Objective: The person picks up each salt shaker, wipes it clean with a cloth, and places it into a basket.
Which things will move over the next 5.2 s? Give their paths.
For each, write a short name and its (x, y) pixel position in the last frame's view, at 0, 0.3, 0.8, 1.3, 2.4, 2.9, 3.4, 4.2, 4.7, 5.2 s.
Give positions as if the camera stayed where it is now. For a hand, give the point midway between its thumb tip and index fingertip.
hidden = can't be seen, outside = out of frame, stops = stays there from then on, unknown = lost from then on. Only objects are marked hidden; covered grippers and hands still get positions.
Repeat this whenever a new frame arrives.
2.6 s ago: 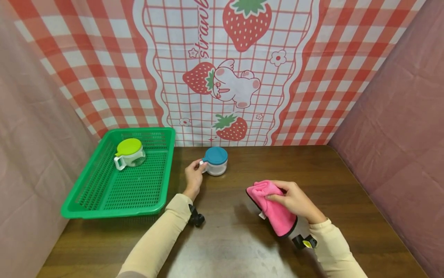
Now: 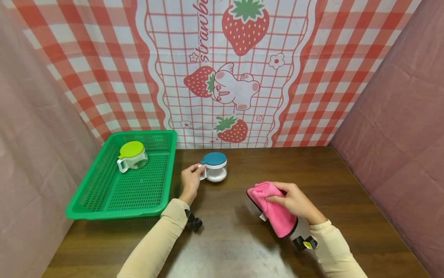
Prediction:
salt shaker with blue lid: (215, 168) (213, 167) (214, 168) (217, 168) (223, 173) (227, 176) (230, 177) stops
pink cloth: (273, 208) (275, 208) (274, 204) (271, 200) (267, 196) (265, 195) (260, 192) (249, 193) (242, 195) (239, 199)
left hand: (209, 164) (207, 164) (206, 164) (209, 165) (215, 169) (219, 172) (222, 173) (225, 174) stops
right hand: (267, 192) (269, 191) (270, 187) (269, 182) (265, 177) (263, 176) (259, 174) (250, 178) (243, 179) (238, 187)

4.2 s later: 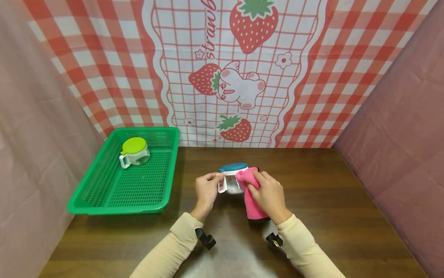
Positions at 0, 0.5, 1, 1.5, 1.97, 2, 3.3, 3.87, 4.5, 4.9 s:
salt shaker with blue lid: (233, 178) (234, 176) (233, 177) (231, 177) (226, 177) (226, 177) (228, 175) (227, 176) stops
pink cloth: (252, 194) (244, 196) (241, 199) (242, 204) (246, 205) (246, 205) (238, 198) (239, 203) (246, 205) (247, 199)
left hand: (228, 174) (229, 173) (228, 174) (225, 173) (220, 172) (220, 172) (222, 172) (220, 173) stops
right hand: (254, 178) (246, 180) (241, 187) (240, 192) (247, 192) (247, 191) (236, 184) (236, 193) (246, 188) (246, 179)

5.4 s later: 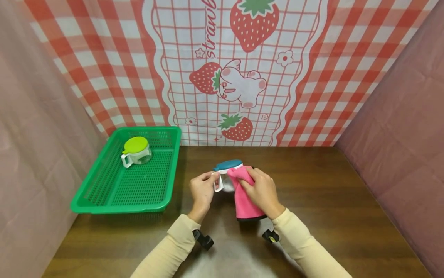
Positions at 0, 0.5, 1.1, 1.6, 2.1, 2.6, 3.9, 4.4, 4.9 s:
right hand: (244, 174) (241, 180) (242, 183) (245, 184) (244, 179) (246, 174) (252, 174) (246, 175) (244, 176)

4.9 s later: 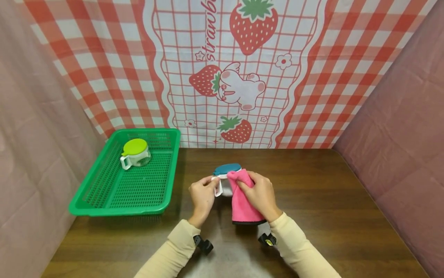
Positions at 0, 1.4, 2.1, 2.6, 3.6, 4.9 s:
salt shaker with blue lid: (227, 178) (228, 184) (224, 181) (220, 178) (227, 183) (230, 193)
pink cloth: (243, 198) (255, 196) (254, 195) (254, 197) (252, 200) (259, 201)
left hand: (222, 176) (218, 178) (213, 176) (212, 175) (218, 179) (217, 183)
right hand: (243, 178) (253, 177) (252, 176) (252, 177) (250, 179) (256, 182)

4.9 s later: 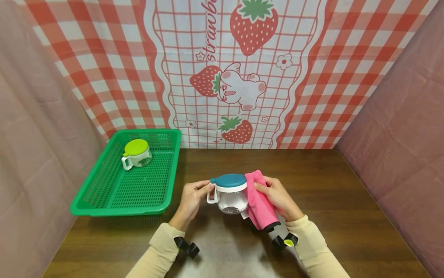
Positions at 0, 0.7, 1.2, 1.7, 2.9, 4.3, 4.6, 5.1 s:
salt shaker with blue lid: (230, 193) (227, 184) (227, 182) (229, 185) (229, 192) (237, 198) (236, 197) (227, 189)

